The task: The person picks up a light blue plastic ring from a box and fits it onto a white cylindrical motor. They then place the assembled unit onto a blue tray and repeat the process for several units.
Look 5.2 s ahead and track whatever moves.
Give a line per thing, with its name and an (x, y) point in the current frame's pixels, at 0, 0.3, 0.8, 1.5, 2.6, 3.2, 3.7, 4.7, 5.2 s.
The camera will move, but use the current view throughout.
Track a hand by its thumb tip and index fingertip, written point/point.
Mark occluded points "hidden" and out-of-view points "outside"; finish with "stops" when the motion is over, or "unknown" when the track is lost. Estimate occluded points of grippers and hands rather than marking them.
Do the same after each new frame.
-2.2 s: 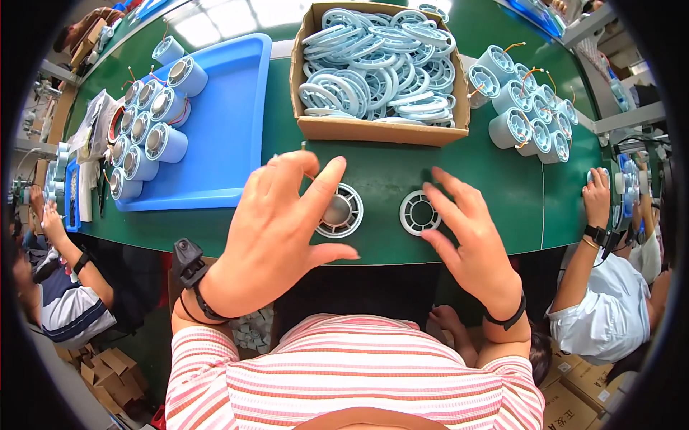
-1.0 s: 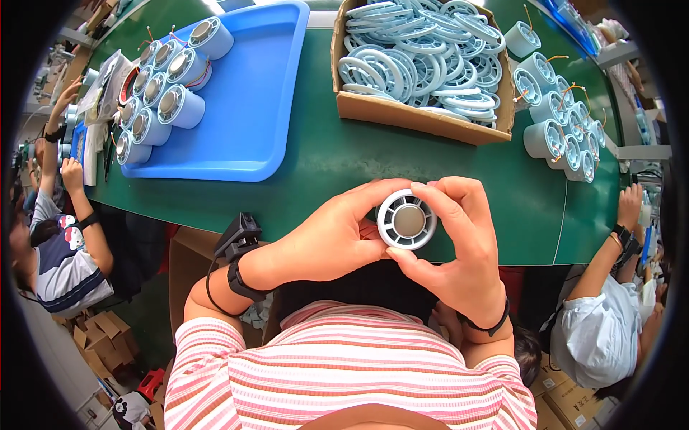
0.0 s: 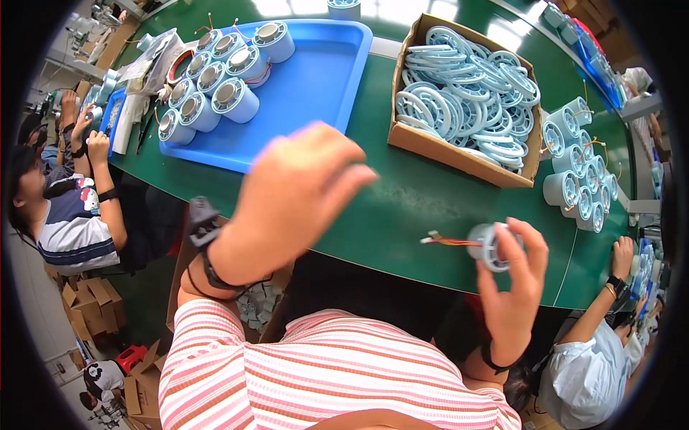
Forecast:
white cylindrical motor: (490, 246) (582, 260) (604, 259) (604, 259) hidden hidden hidden hidden hidden
light blue plastic ring: (500, 247) (590, 262) (608, 265) hidden hidden hidden hidden hidden hidden
white cylindrical motor: (234, 100) (234, 101) (277, 121) (397, 223) (434, 251) (432, 251) (455, 254) (585, 253) (585, 253)
light blue plastic ring: hidden hidden (507, 142) (470, 238) (438, 250) (435, 251) (460, 256) (592, 255) (592, 255)
white cylindrical motor: (248, 64) (248, 64) (248, 64) (248, 64) (248, 64) (248, 64) (248, 64) (314, 142) (401, 224)
light blue plastic ring: hidden hidden hidden hidden hidden hidden hidden (507, 145) (507, 187)
left hand: (357, 182)/(355, 146) (236, 114)/(232, 81) (255, 150)/(277, 95) (397, 253)/(406, 182) (417, 274)/(443, 226) (424, 273)/(445, 230) (416, 232)/(426, 194) (317, 170)/(313, 102) (390, 248)/(408, 185)
right hand: (490, 264)/(500, 229) (580, 262)/(598, 253) (515, 146)/(507, 121) (467, 264)/(472, 254) (425, 276)/(468, 209) (429, 282)/(451, 228) (455, 272)/(463, 231) (502, 153)/(507, 141) (513, 219)/(524, 204)

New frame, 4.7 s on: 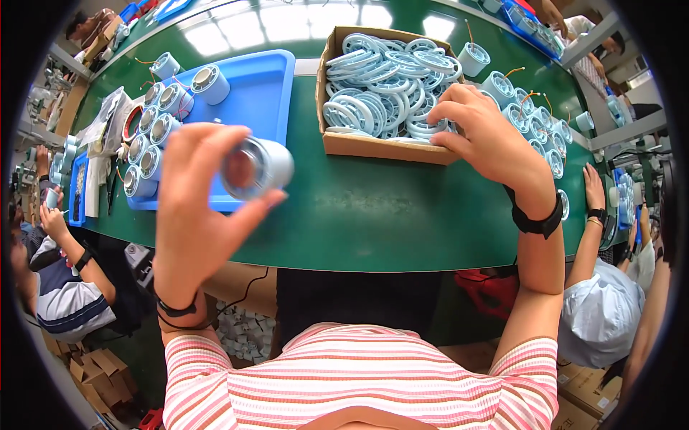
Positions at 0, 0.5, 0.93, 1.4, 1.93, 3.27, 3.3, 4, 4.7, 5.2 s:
white cylindrical motor: (256, 169) (355, 224) (370, 228) (378, 230) (388, 228) (517, 219) (525, 222) (551, 221) (576, 206) (576, 206)
light blue plastic ring: (441, 125) (446, 162) (427, 223) (428, 213) (389, 225) (529, 218) (536, 221) (562, 213) (585, 205) (585, 205)
white cylindrical motor: (210, 84) (210, 84) (210, 84) (210, 84) (210, 84) (208, 91) (207, 89) (211, 97) (221, 93) (228, 98)
left hand: (266, 193)/(246, 134) (353, 250)/(353, 187) (372, 260)/(378, 203) (381, 262)/(386, 207) (387, 258)/(395, 203) (207, 101)/(215, 67) (203, 103)/(212, 68) (215, 107)/(210, 72) (231, 102)/(212, 74) (241, 110)/(221, 83)
right hand: (438, 134)/(440, 121) (461, 191)/(467, 174) (415, 247)/(433, 209) (428, 235)/(440, 192) (397, 257)/(394, 201) (512, 239)/(526, 202) (521, 238)/(537, 203) (540, 214)/(561, 192) (509, 163)/(521, 130) (435, 72)/(429, 60)

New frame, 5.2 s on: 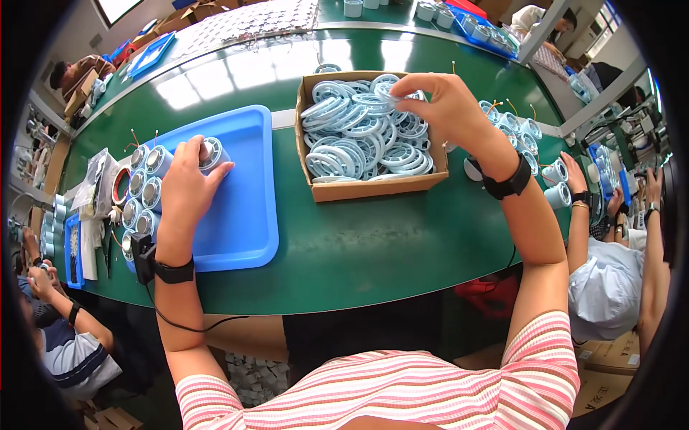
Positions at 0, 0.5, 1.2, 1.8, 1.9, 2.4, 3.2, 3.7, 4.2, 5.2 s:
white cylindrical motor: (212, 156) (206, 140) (377, 272) (390, 272) (390, 273) (391, 274) (397, 275) (548, 205) (548, 204) (545, 200)
light blue plastic ring: (401, 92) (418, 239) (402, 270) (390, 271) (391, 272) (391, 273) (396, 275) (556, 202) (556, 201) (557, 197)
white cylindrical motor: (159, 161) (159, 161) (159, 161) (159, 161) (159, 161) (159, 161) (159, 161) (159, 161) (168, 159) (340, 275)
left hand: (225, 167)/(203, 141) (218, 152)/(193, 122) (386, 297)/(381, 250) (381, 303)/(388, 251) (385, 304)/(391, 253) (386, 283)/(390, 251) (381, 282)/(385, 253) (365, 338)/(376, 309) (169, 165)/(164, 142) (345, 292)/(361, 244)
right hand: (402, 105)/(395, 94) (428, 230)/(421, 218) (400, 304)/(400, 255) (389, 306)/(391, 255) (388, 310)/(393, 260) (383, 310)/(398, 260) (389, 291)/(387, 254) (548, 207)/(559, 190) (508, 191)/(505, 176) (423, 217)/(408, 201)

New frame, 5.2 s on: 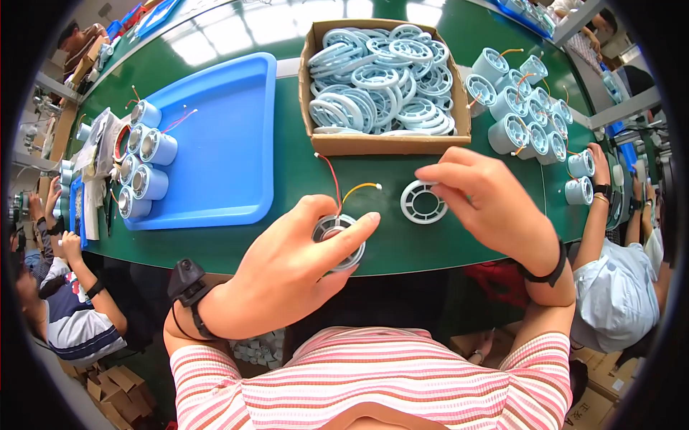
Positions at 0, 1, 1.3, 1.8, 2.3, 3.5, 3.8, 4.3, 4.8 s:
white cylindrical motor: (339, 241) (391, 239) (392, 241) (390, 242) (486, 219) (566, 191) stops
light blue plastic ring: (424, 201) (392, 239) (393, 241) (389, 242) (497, 218) (575, 189) stops
white cylindrical motor: (158, 147) (158, 147) (158, 147) (158, 147) (158, 147) (275, 197) (344, 229) (372, 233) (388, 249)
light blue plastic ring: hidden hidden hidden hidden hidden (407, 160) (407, 210) (420, 214) (388, 248)
left hand: (345, 259)/(365, 209) (391, 262)/(391, 206) (386, 265)/(398, 212) (385, 246)/(392, 214) (196, 144)/(188, 113) (285, 228)/(276, 162) (346, 259)/(350, 199) (377, 258)/(368, 196) (391, 274)/(402, 223)
right hand: (439, 186)/(423, 165) (396, 273)/(399, 214) (399, 271)/(403, 207) (394, 273)/(395, 213) (485, 237)/(492, 197) (426, 196)/(429, 174) (418, 252)/(414, 220) (421, 245)/(430, 190) (404, 275)/(392, 218)

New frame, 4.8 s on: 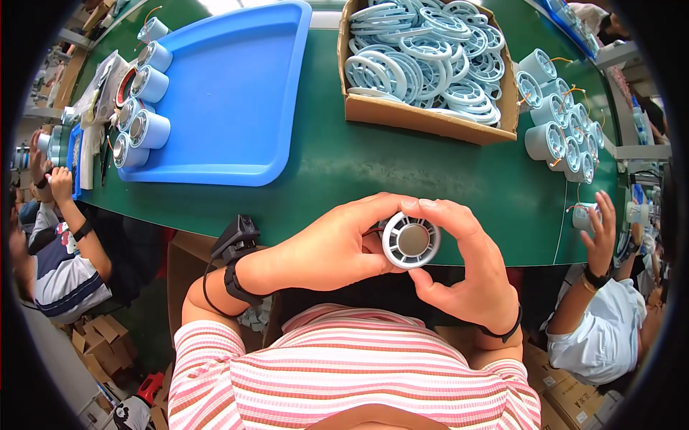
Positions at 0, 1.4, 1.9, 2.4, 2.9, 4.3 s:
white cylindrical motor: (409, 239) (584, 210) (602, 220) (602, 220) hidden hidden
light blue plastic ring: (411, 239) (593, 211) (609, 227) hidden hidden hidden
white cylindrical motor: (149, 129) (147, 132) (283, 177) (360, 213) (383, 220) (407, 235)
light blue plastic ring: hidden hidden (431, 47) (446, 192) (447, 205) (409, 237)
left hand: (403, 263)/(424, 209) (152, 144)/(157, 107) (278, 192)/(289, 131) (367, 235)/(371, 178) (382, 252)/(387, 185) (401, 243)/(411, 197)
right hand: (416, 267)/(421, 205) (585, 215)/(603, 201) (443, 62)/(443, 52) (469, 216)/(466, 200) (435, 228)/(457, 182) (414, 258)/(402, 213)

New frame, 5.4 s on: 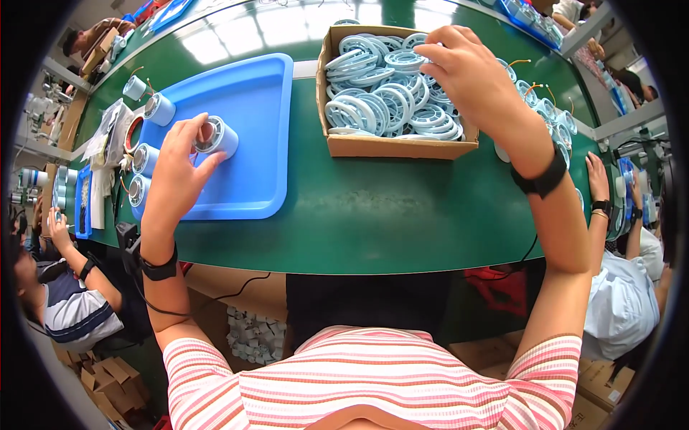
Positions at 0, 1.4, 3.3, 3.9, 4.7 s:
white cylindrical motor: (215, 138) (379, 238) (564, 191) stops
light blue plastic ring: (409, 59) (433, 227) (570, 190) (570, 190) hidden
white cylindrical motor: (140, 191) (140, 191) (142, 197) (351, 240) (370, 221)
light blue plastic ring: hidden hidden hidden (406, 59) (429, 218)
left hand: (218, 155)/(204, 116) (384, 267)/(382, 207) (148, 199)/(126, 176) (367, 257)/(362, 205) (379, 244)/(375, 186)
right hand: (429, 63)/(425, 52) (437, 255)/(433, 215) (567, 199)/(582, 183) (412, 66)/(402, 51) (434, 245)/(426, 229)

